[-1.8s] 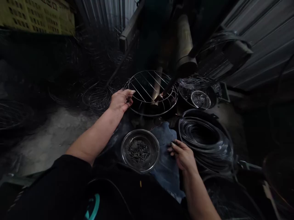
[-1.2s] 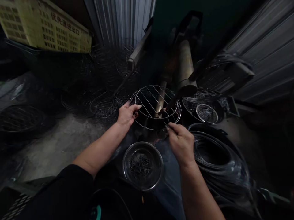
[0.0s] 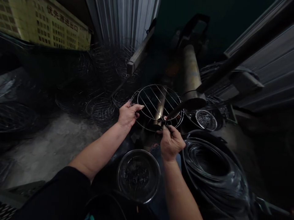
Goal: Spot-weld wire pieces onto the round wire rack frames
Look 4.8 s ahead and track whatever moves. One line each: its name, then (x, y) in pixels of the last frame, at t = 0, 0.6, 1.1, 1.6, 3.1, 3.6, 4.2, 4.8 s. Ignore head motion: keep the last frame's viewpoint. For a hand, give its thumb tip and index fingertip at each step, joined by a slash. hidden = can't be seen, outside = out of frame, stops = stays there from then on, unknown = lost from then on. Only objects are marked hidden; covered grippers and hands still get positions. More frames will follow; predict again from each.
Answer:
round wire rack: (157, 108) (156, 110) (155, 111) (155, 112) (158, 109) (157, 110) (152, 113) (149, 110)
short wire piece: hidden hidden hidden (155, 140) (163, 124) (163, 126) hidden hidden
left hand: (144, 106)/(137, 103) (143, 104)/(133, 99) (141, 103)/(134, 95) (141, 108)/(134, 103) (143, 105)/(135, 98) (144, 106)/(137, 102) (142, 114)/(152, 94) (142, 118)/(152, 103)
right hand: (165, 127)/(165, 126) (170, 130)/(170, 129) (160, 134)/(163, 134) (158, 140)/(155, 137) (165, 125)/(165, 125) (166, 124)/(164, 125) (164, 157)/(167, 153) (155, 131)/(154, 129)

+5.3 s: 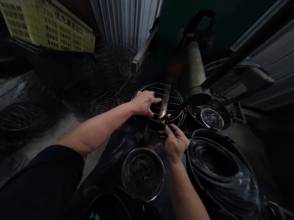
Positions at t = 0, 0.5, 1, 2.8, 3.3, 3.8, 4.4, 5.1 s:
short wire piece: hidden hidden hidden hidden hidden (176, 138) (166, 124) (168, 121)
right hand: (166, 126)/(167, 125) (169, 122)/(169, 122) (173, 131)/(172, 130) (180, 192)/(179, 184) (179, 191)/(172, 188) (178, 144)/(178, 141) (167, 125)/(168, 123) (169, 121)/(170, 120)

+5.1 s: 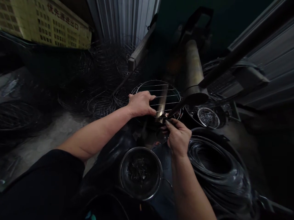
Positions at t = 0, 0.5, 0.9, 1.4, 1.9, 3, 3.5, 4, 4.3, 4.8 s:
round wire rack: (157, 105) (156, 106) (156, 108) (153, 108) (147, 112) (153, 107) (154, 109) stops
short wire piece: hidden hidden hidden hidden (159, 127) (170, 125) (162, 127) (165, 124) (166, 122) (167, 120)
left hand: (155, 113)/(157, 99) (156, 113)/(156, 99) (156, 115)/(153, 101) (148, 108)/(148, 93) (144, 109)/(142, 99) (149, 105)/(149, 94) (149, 107)/(149, 96) (151, 106)/(151, 95) stops
right hand: (166, 121)/(167, 120) (165, 125)/(167, 123) (167, 128)/(169, 126) (171, 181)/(164, 182) (159, 127)/(158, 125) (169, 129)/(171, 126) (162, 129)/(163, 126) (166, 125)/(166, 123) (167, 122)/(167, 121) (168, 120)/(169, 119)

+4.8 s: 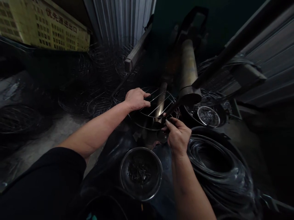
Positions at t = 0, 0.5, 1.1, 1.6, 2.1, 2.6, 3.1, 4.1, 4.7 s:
round wire rack: (154, 108) (155, 110) (152, 109) (153, 108) (153, 107) (154, 105) (155, 106) (156, 106) (148, 111)
left hand: (150, 105)/(149, 95) (151, 107)/(149, 97) (149, 110)/(146, 97) (150, 110)/(143, 101) (149, 109)/(142, 99) (149, 107)/(144, 97) (150, 108)/(145, 97) (151, 107)/(146, 98) (147, 109)/(137, 110)
right hand: (166, 120)/(167, 119) (167, 135)/(166, 130) (146, 173)/(143, 173) (166, 130)/(166, 127) (162, 125)/(163, 125) (163, 122)/(164, 122) (162, 124)/(164, 123) (165, 122)/(165, 121) (165, 121)/(167, 120)

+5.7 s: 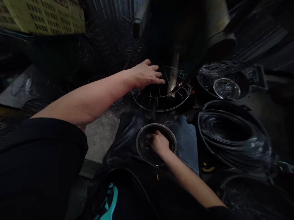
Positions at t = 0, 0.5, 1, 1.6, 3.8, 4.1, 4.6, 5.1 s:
round wire rack: (162, 89) (157, 93) (160, 84) (163, 84) hidden (166, 78) (166, 80) (165, 86)
left hand: (148, 88)/(160, 85) (140, 95)/(157, 91) (148, 83)/(160, 85) (151, 81)/(165, 85) unknown
right hand: (156, 140)/(152, 139) (186, 111)/(184, 108) (176, 96)/(175, 93) (178, 94)/(178, 95) (183, 97)/(181, 94) (181, 97)/(177, 92) (183, 101)/(185, 94) (152, 142)/(151, 141)

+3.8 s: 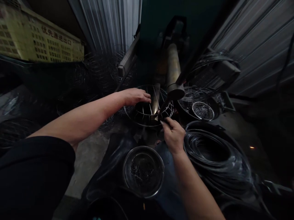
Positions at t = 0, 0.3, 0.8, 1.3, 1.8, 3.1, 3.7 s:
round wire rack: hidden (150, 104) (150, 107) (149, 112) (148, 110) (149, 108) (149, 107)
right hand: (164, 122)/(163, 119) (162, 122)/(159, 118) (164, 127)/(165, 119) (140, 167)/(139, 166) (151, 165)/(149, 163) (161, 120)/(161, 120) (161, 116)/(161, 115)

